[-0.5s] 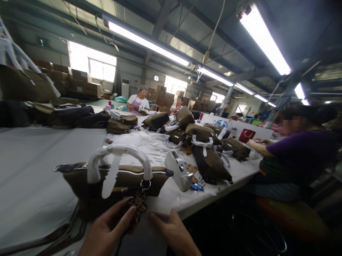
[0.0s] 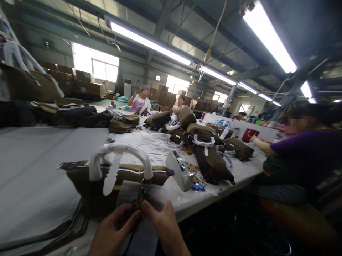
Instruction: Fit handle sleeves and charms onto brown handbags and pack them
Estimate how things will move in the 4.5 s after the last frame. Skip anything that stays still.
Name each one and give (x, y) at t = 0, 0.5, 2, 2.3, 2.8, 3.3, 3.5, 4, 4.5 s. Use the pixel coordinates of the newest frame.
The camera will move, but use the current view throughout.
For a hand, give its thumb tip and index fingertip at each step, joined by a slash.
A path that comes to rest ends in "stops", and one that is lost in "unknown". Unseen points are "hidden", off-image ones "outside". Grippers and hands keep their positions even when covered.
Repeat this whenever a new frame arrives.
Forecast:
white wrapping sheet: (142, 224) (140, 223) (138, 206) (142, 199) (133, 222) (136, 215) stops
clear tape piece: hidden hidden hidden hidden hidden hidden hidden (187, 167) (191, 178)
right hand: (146, 200)/(151, 196) (146, 199)/(149, 193) (144, 196)/(144, 207) (139, 203)/(141, 211) (145, 198)/(144, 207) (174, 177)/(171, 183) (186, 164)/(187, 169) (192, 163)/(190, 168) (190, 178)/(192, 183)

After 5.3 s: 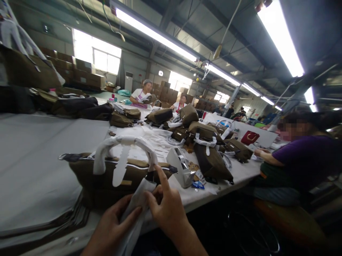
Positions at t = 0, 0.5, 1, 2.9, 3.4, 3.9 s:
clear tape piece: (151, 181) (164, 185) (161, 190) hidden hidden hidden
clear tape piece: hidden hidden hidden (190, 165) (192, 176) (156, 201)
right hand: (147, 193)/(155, 165) (159, 191)/(169, 175) (152, 201)/(163, 182) (195, 161)/(192, 166) (191, 175)/(192, 181) (152, 227)/(154, 200)

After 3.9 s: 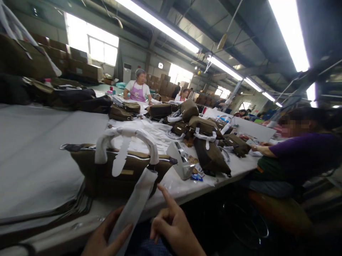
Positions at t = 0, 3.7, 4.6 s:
brown hang tag: hidden (156, 205) (129, 206)
right hand: (153, 215)/(155, 190) (163, 209)/(158, 195) (126, 162)/(125, 156)

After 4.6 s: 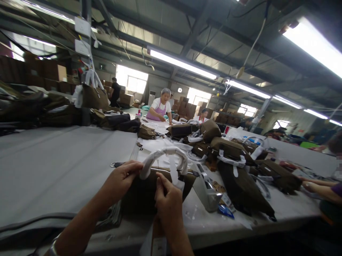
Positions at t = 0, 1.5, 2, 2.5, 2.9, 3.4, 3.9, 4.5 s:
brown hang tag: (158, 226) hidden hidden hidden (154, 213) (157, 200) (157, 202) (153, 200)
left hand: (140, 172)/(148, 171) (134, 173)/(135, 175) unknown

